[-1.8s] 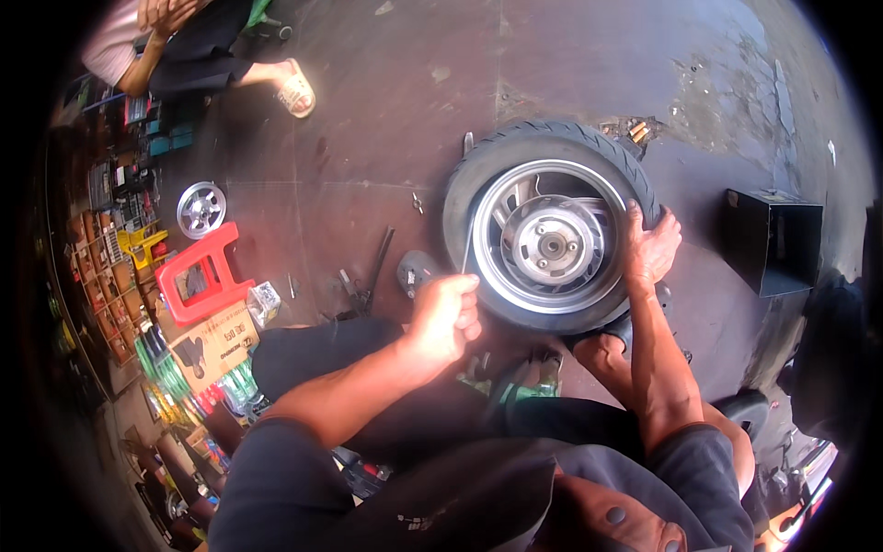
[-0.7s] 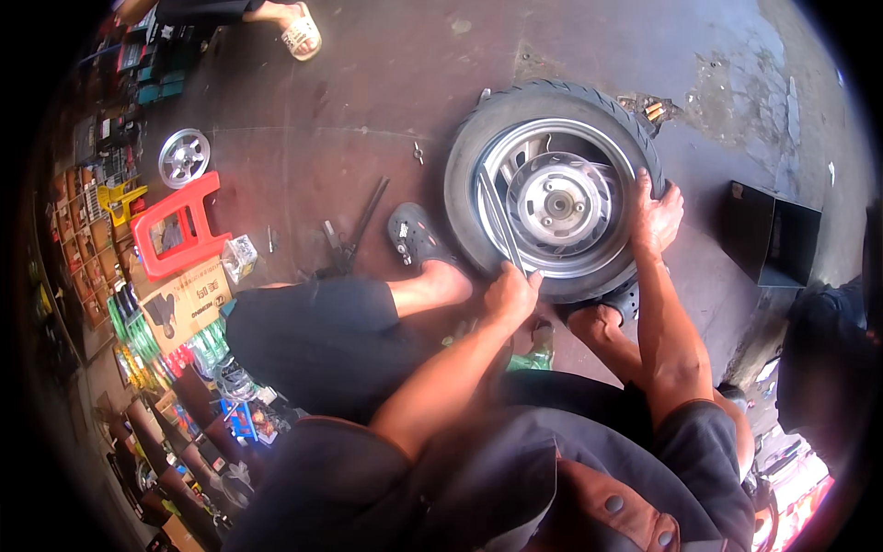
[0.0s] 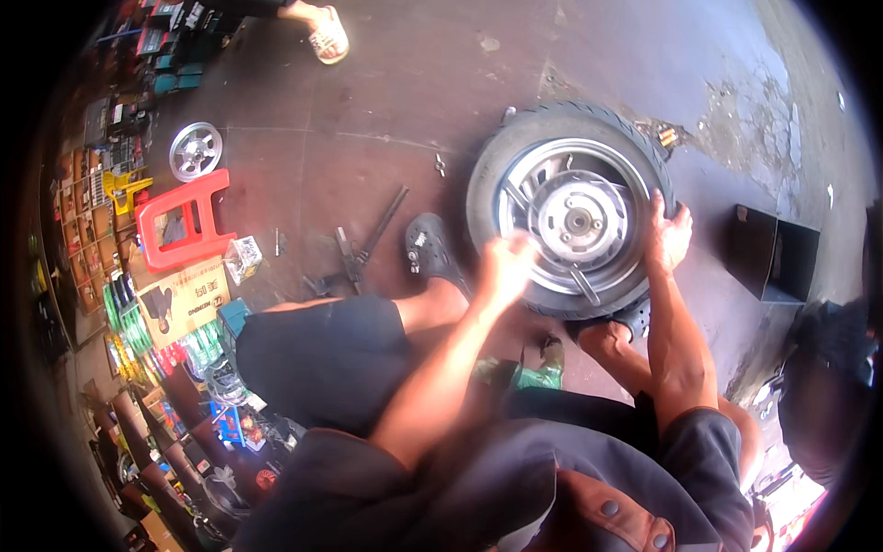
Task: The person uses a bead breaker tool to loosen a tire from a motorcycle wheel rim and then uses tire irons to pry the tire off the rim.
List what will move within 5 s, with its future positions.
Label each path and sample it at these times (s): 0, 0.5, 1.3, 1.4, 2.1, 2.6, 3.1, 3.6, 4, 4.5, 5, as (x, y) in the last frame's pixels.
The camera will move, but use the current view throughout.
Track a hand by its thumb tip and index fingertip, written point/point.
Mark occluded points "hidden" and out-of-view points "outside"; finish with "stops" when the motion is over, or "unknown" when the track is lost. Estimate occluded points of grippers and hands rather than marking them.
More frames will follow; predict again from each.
motorcycle wheel with black tire: (574, 214) (587, 217) (586, 209) (587, 211) (639, 232) (634, 230) (641, 227) (644, 226) (646, 233) (636, 217) (619, 201)
steel tire iron: (509, 115) (509, 115) (509, 115) (509, 115) (513, 205) (513, 268) (476, 272) (337, 185) (379, 185) (437, 200) (452, 205)
left hand: (529, 244)/(526, 240) (460, 216)/(461, 199) (474, 193)/(461, 191) (478, 197)/(464, 189) (524, 254)/(518, 234) (499, 254)/(502, 246) (463, 264)/(463, 249) (303, 185)/(296, 171) (362, 180)/(356, 178) (439, 170)/(438, 164) (452, 217)/(451, 232)
right hand: (658, 189)/(682, 201) (666, 190)/(686, 197) (513, 286)/(517, 247) (523, 287)/(520, 249) (635, 337)/(626, 310) (604, 327)/(606, 282) (621, 322)/(624, 277) (603, 311)/(620, 275) (574, 274)/(598, 248) (540, 224)/(589, 200) (526, 238)/(565, 197)

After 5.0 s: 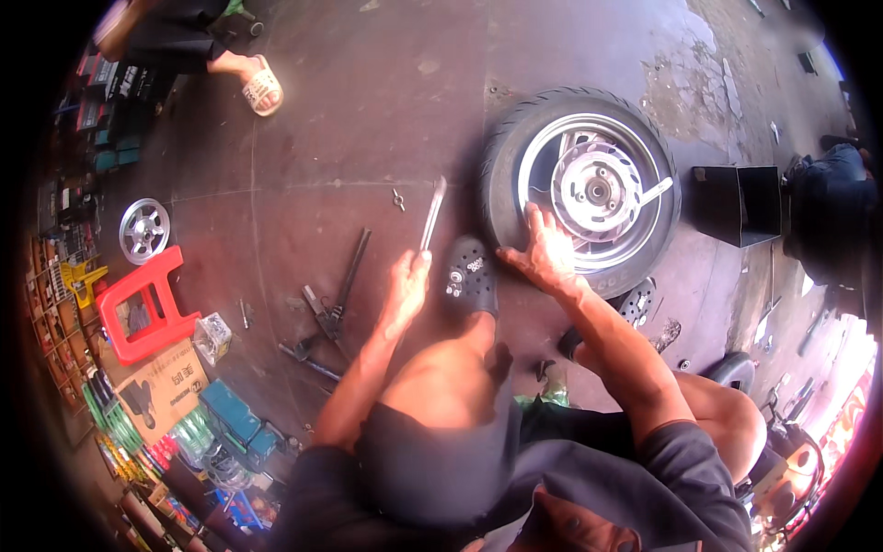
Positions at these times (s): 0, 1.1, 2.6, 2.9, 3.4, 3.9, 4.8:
steel tire iron: (620, 215) (620, 215) (620, 215) (620, 215) (665, 207) (658, 175) (658, 175)
steel tire iron: (429, 230) (474, 215) (616, 140) (529, 154) (516, 206) (519, 235) (480, 258)
left hand: (426, 245)/(428, 262) (478, 210)/(462, 213) (650, 114)/(640, 100) (563, 78)/(545, 68) (481, 123)/(465, 132) (462, 188)/(464, 201) (404, 264)/(411, 260)
right hand: (504, 251)/(534, 201) (520, 214)/(548, 198) (509, 231)/(534, 213) (612, 246)/(634, 239) (669, 183)/(698, 193) (578, 280)/(600, 242) (556, 252)/(581, 229)

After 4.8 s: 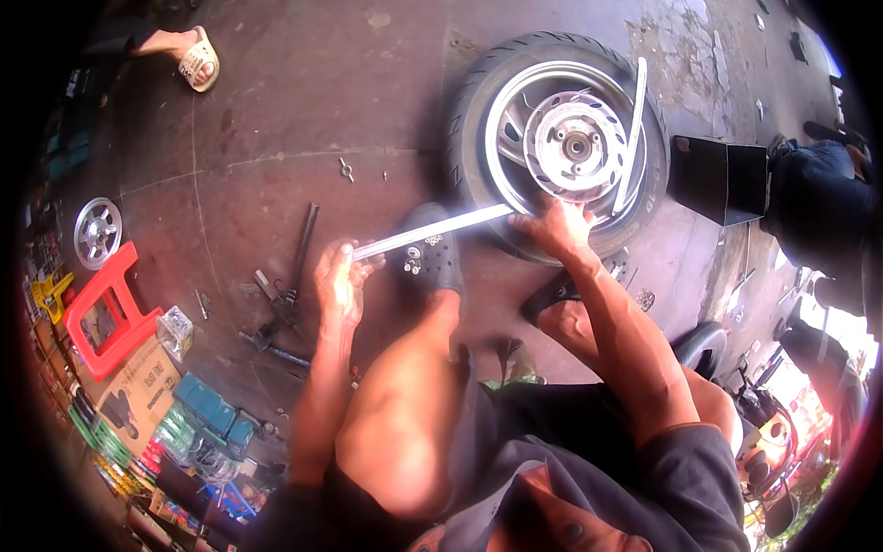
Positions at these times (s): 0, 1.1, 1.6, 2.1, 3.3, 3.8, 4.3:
steel tire iron: (428, 232) (464, 249) (528, 239) (548, 148) (485, 195) (384, 219) (431, 235)
left hand: (347, 243)/(355, 237) (419, 269)/(428, 260) (542, 272)/(566, 260) (600, 78)/(594, 76) (467, 197)/(445, 176) (328, 247)/(314, 240) (389, 261)/(387, 274)
right hand: (514, 219)/(542, 193) (511, 225)/(537, 187) (515, 226)/(528, 199) (505, 227)/(531, 195) (529, 236)/(552, 209) (510, 215)/(528, 190) (497, 214)/(524, 188)

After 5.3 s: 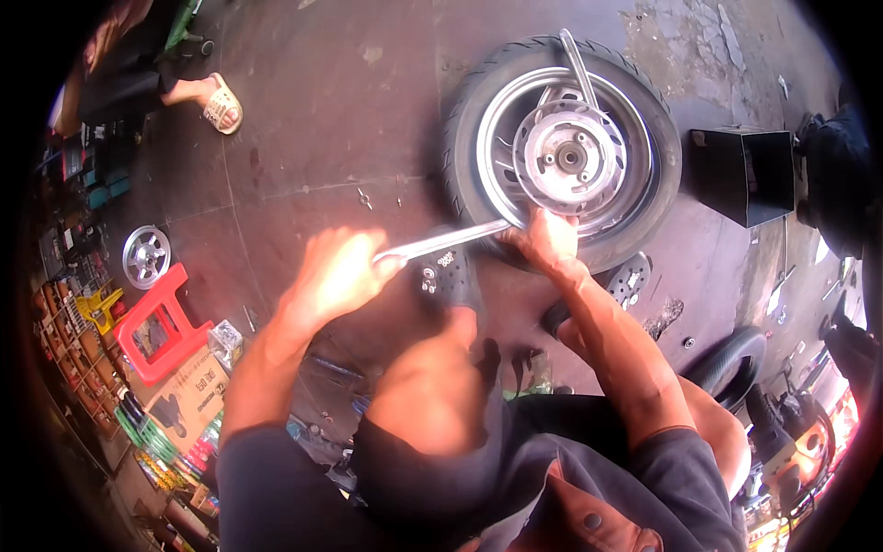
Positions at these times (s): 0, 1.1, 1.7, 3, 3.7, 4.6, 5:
steel tire iron: (433, 244) (442, 248) (446, 246) (528, 143) (382, 219) (471, 247) (480, 159)
left hand: (395, 261)/(376, 250) (404, 266)/(394, 265) (426, 258)/(409, 254) (575, 57)/(551, 47) (282, 218)/(290, 208) (493, 229)/(500, 213) (456, 60)/(456, 70)
right hand: (501, 229)/(531, 198) (503, 235)/(526, 196) (503, 230)/(528, 198) (488, 255)/(522, 212) (510, 259)/(518, 214) (514, 237)/(537, 205) (506, 245)/(529, 211)

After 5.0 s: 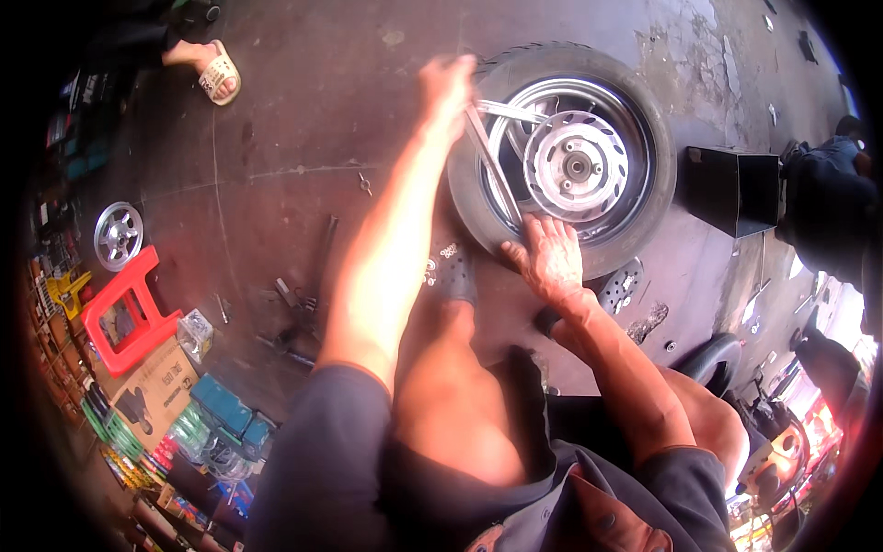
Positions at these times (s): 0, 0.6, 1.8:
steel tire iron: (487, 155) (364, 187) (564, 172)
left hand: (476, 53)/(472, 64) (245, 193)/(260, 179) (597, 195)/(596, 185)
right hand: (506, 243)/(529, 211) (472, 164)/(503, 163) (461, 216)/(479, 178)

